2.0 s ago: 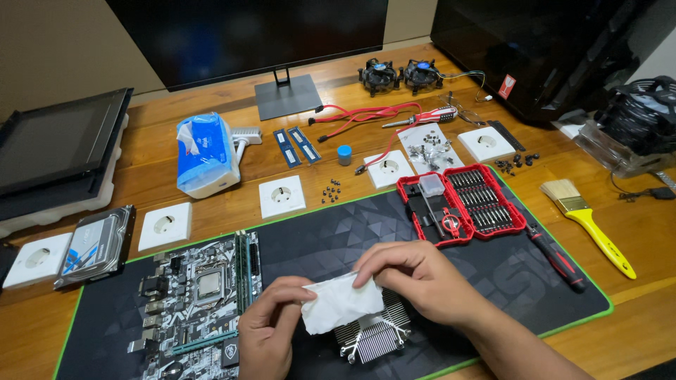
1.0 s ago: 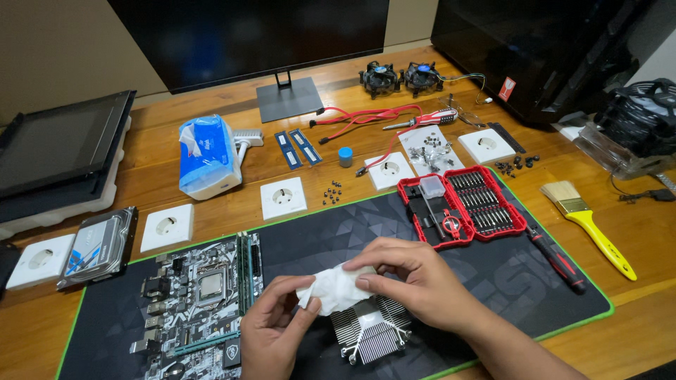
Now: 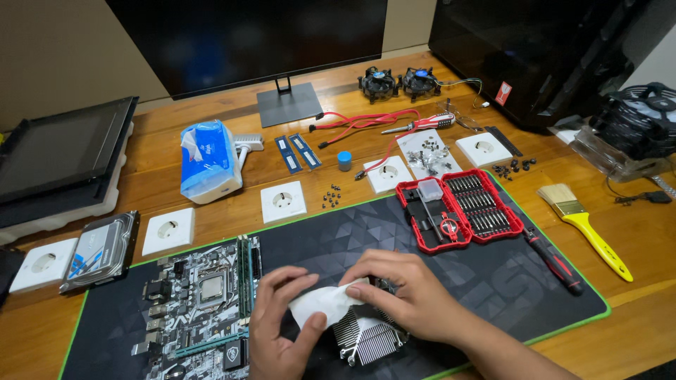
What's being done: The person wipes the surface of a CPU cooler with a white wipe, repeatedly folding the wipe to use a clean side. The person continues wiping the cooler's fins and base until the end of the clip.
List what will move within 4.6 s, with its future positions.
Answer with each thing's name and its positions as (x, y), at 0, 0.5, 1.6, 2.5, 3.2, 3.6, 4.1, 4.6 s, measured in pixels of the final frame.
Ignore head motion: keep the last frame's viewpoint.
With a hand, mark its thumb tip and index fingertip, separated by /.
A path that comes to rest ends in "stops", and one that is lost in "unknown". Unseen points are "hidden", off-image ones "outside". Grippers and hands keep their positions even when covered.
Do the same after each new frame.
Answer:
white wipe: (323, 304) (329, 313) (341, 310) (364, 311) (361, 309) (362, 296) (354, 298) (349, 306)
left hand: (319, 313)/(316, 278) (334, 317)/(329, 316) (330, 312)/(331, 315) (371, 365)/(344, 284) stops
right hand: (348, 287)/(345, 290) (351, 287)/(347, 291) (335, 312)/(336, 307) (362, 317)/(375, 315) (357, 314)/(369, 312) (362, 302)/(366, 297) (352, 307)/(365, 304) (347, 312)/(361, 310)

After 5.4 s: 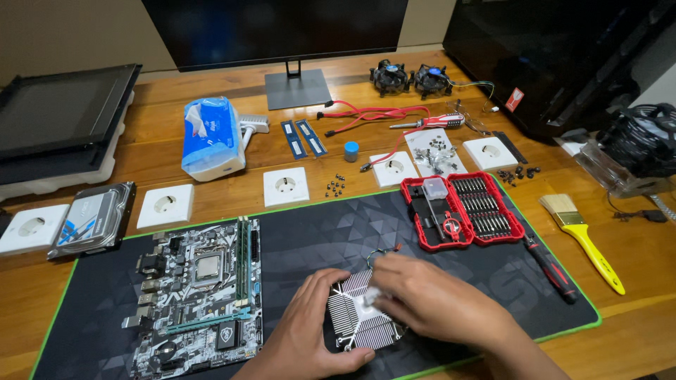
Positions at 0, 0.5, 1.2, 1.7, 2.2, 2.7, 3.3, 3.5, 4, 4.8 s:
white wipe: (371, 297) (375, 299) (360, 308) (356, 297) (356, 304) (359, 310) (367, 305) (362, 294) (368, 298) (361, 306)
right hand: (372, 303)/(387, 301) (373, 306)/(393, 304) (358, 316)/(376, 316) (355, 303)/(367, 303) (357, 309)/(371, 309) (356, 318)/(373, 318) (367, 309)/(385, 310) (362, 300)/(373, 298) (367, 304)/(383, 305) (359, 311)/(375, 312)

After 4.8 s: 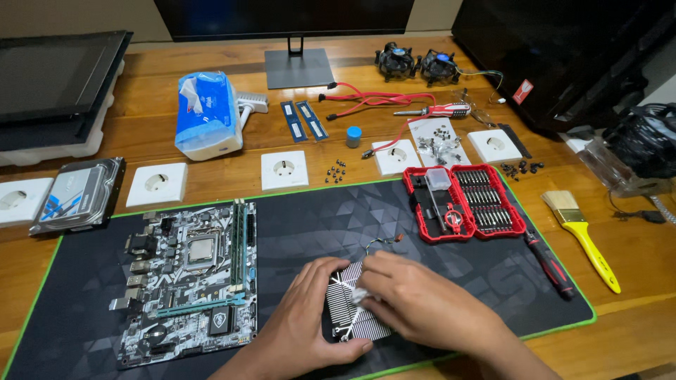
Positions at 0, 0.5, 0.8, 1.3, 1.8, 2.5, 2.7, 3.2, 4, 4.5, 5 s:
white wipe: (359, 296) (357, 292) (368, 299) (357, 282) (368, 272) (365, 279) (358, 290) (357, 287) (345, 291) (350, 280) (346, 285)
left hand: (368, 345)/(349, 266) (368, 344)/(349, 265) (367, 344)/(349, 265) (369, 346)/(349, 265) (369, 349)/(348, 267) (368, 349)/(349, 266) (369, 349)/(349, 266) (369, 355)/(349, 266) (344, 307)/(332, 277) (333, 297)/(332, 291) (332, 301)/(333, 296)
right hand: (357, 301)/(374, 302) (355, 301)/(368, 296) (365, 306)/(381, 302) (352, 290)/(364, 285) (363, 279)/(373, 276) (360, 286)/(375, 286) (355, 298)/(370, 296) (351, 294)/(364, 292) (349, 290)/(354, 287) (363, 276)/(368, 283) (371, 273)/(360, 275)

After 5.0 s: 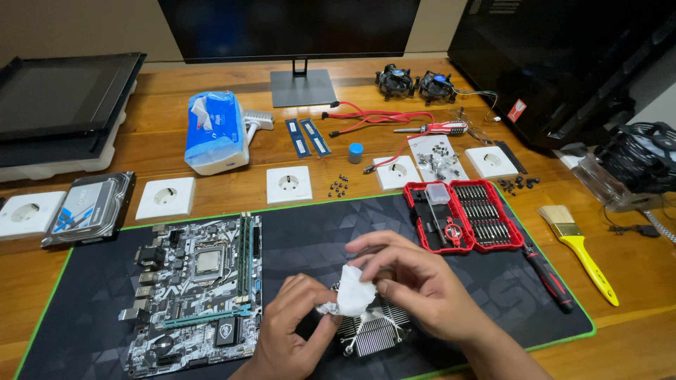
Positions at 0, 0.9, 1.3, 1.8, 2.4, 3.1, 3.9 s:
left hand: (339, 309)/(339, 304) (350, 320)/(330, 284) (321, 294)/(325, 288) (322, 293)/(324, 284) (323, 295)/(320, 283) (327, 298)/(334, 293) (324, 294)/(321, 287)
right hand: (377, 281)/(365, 283) (363, 281)/(369, 278) (374, 269)/(373, 275) (365, 280)/(366, 272) (364, 282)/(364, 277) (361, 291)/(358, 289) (360, 296)/(361, 290)

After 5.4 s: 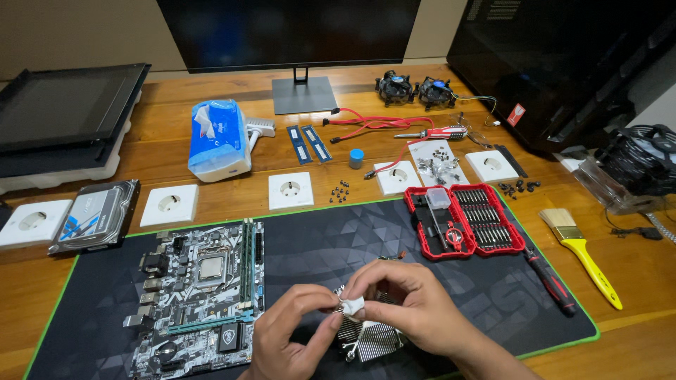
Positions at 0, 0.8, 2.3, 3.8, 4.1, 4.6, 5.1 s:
white wipe: (352, 307) (347, 294) (352, 292) (352, 298) (361, 300) (348, 291) (346, 293)
left hand: (339, 315)/(336, 304) (333, 308)/(325, 296) (332, 302)/(326, 291) (341, 312)/(335, 302) (336, 307)/(336, 304) (322, 296)/(311, 287) (324, 301)/(313, 298)
right hand: (354, 312)/(352, 299) (350, 328)/(348, 284) (370, 279)/(368, 273) (356, 305)/(366, 303) (355, 306)/(364, 302) (366, 283)/(365, 276) (353, 296)/(353, 287)

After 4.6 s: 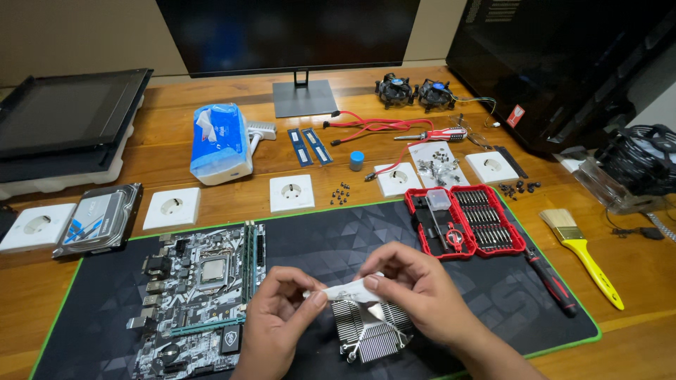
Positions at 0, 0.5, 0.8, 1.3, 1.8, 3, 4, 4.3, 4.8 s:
white wipe: (349, 291) (346, 293) (343, 298) (349, 290) (344, 296) (341, 305) (347, 312) (340, 311) (344, 315)
left hand: (322, 297)/(312, 288) (325, 301)/(313, 298) (324, 303)/(314, 301) (322, 297)/(317, 296) (329, 302)/(321, 293) (333, 308)/(327, 300) (346, 321)/(347, 316) (342, 315)/(332, 300) (342, 318)/(339, 317)
right hand: (366, 284)/(365, 276) (353, 296)/(353, 287) (352, 303)/(347, 300) (361, 304)/(359, 279) (359, 297)/(354, 290) (353, 304)/(355, 301) (349, 303)/(347, 300) (344, 320)/(344, 313) (349, 322)/(350, 320)

